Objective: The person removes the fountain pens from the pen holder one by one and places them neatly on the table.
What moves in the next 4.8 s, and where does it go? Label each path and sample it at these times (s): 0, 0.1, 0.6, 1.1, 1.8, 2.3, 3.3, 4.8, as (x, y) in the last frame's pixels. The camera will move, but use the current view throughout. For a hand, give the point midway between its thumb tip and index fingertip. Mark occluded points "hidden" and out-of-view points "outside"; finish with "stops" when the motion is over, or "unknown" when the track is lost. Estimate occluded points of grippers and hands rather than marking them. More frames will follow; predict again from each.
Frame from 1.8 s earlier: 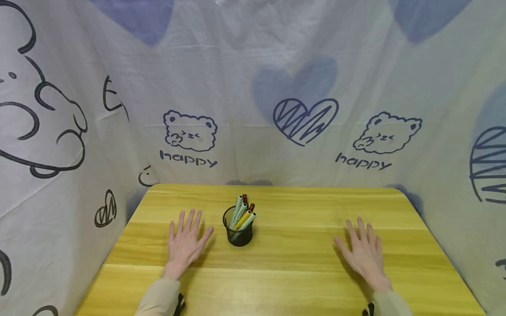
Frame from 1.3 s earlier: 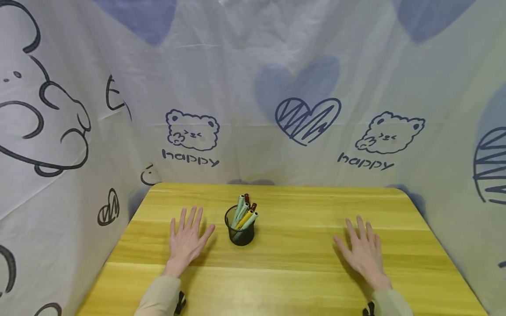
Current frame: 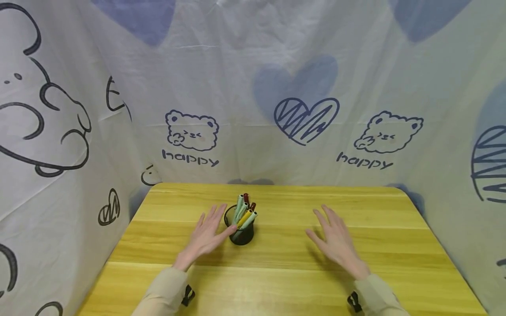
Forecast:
pale green fountain pen: (245, 225) (245, 225) (244, 225) (248, 226) (250, 230) (251, 230) (251, 230) (271, 216)
left hand: (230, 212) (231, 212) (235, 215) (240, 216) stops
right hand: (306, 216) (303, 216) (293, 217) (284, 217) (264, 219) (258, 219) (254, 220) (277, 204)

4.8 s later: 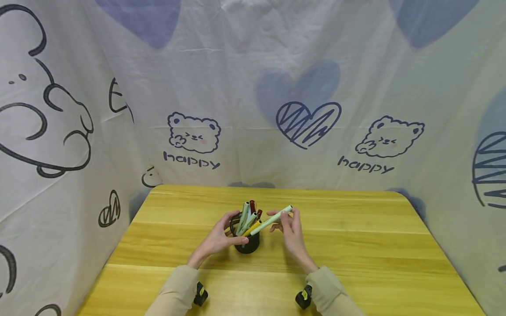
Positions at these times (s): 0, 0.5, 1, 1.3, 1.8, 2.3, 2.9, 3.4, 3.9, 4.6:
pale green fountain pen: (272, 219) (279, 219) (285, 223) (288, 226) (294, 233) (294, 237) (292, 241) (290, 243) stops
right hand: (278, 208) (286, 207) (289, 210) (290, 213) (291, 219) (290, 222) (286, 226) (284, 229) stops

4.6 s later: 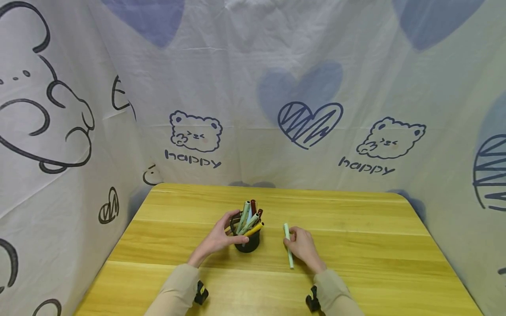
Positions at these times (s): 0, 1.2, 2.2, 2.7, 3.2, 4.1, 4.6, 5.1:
pale green fountain pen: (289, 245) (290, 244) (295, 259) stops
yellow fountain pen: (249, 233) (249, 233) (249, 233) (249, 233) (249, 233) (249, 233) (253, 231) (259, 228)
right hand: (283, 231) (284, 231) (272, 226) (259, 226) (256, 223) (253, 223) (259, 221) (268, 218)

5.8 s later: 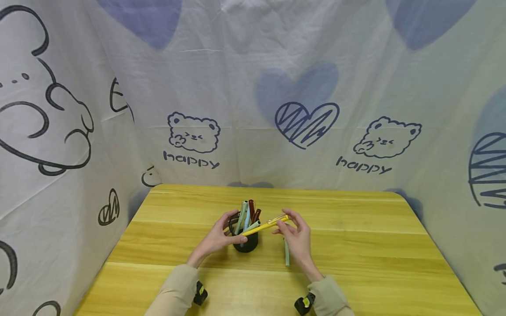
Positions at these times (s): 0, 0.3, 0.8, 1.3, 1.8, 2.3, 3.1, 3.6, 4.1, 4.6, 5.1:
yellow fountain pen: (265, 226) (268, 225) (275, 227) (278, 233) (279, 239) (279, 243) (278, 246) (277, 251) stops
right hand: (276, 213) (279, 212) (285, 211) (286, 211) (282, 215) (279, 218) (277, 222) (278, 226) (275, 229) (273, 234) (272, 236)

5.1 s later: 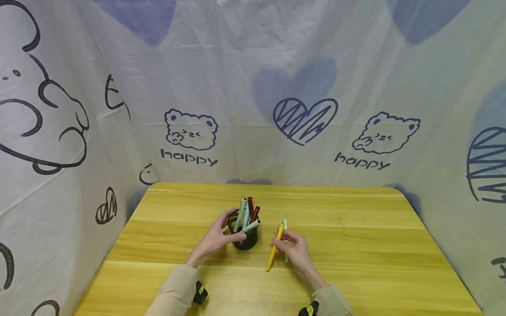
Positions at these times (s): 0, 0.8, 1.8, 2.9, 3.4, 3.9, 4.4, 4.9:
yellow fountain pen: (275, 247) (281, 244) (280, 246) (282, 240) (280, 243) (286, 239) (295, 236) (294, 236)
right hand: (271, 233) (274, 230) (271, 232) (275, 236) (273, 239) (279, 235) (289, 228) (289, 227)

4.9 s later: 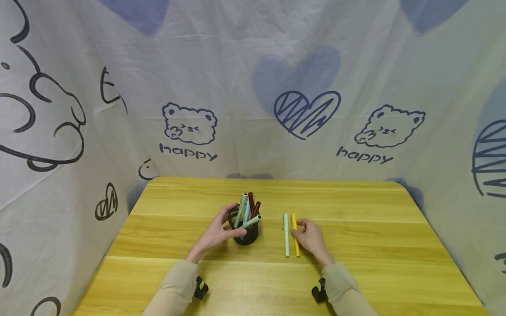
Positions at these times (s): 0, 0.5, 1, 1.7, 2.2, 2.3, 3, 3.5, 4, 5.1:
yellow fountain pen: (296, 235) (296, 235) (297, 237) (299, 251) (299, 251) (299, 251) (299, 251) (299, 251) (299, 251) hidden
pale green fountain pen: (248, 224) (248, 224) (248, 224) (248, 224) (248, 224) (248, 224) (248, 224) (248, 224) (251, 222) (269, 216)
right hand: (290, 222) (290, 222) (290, 222) (289, 219) (268, 218) (263, 218) (252, 216) (251, 217) (257, 215) (279, 203)

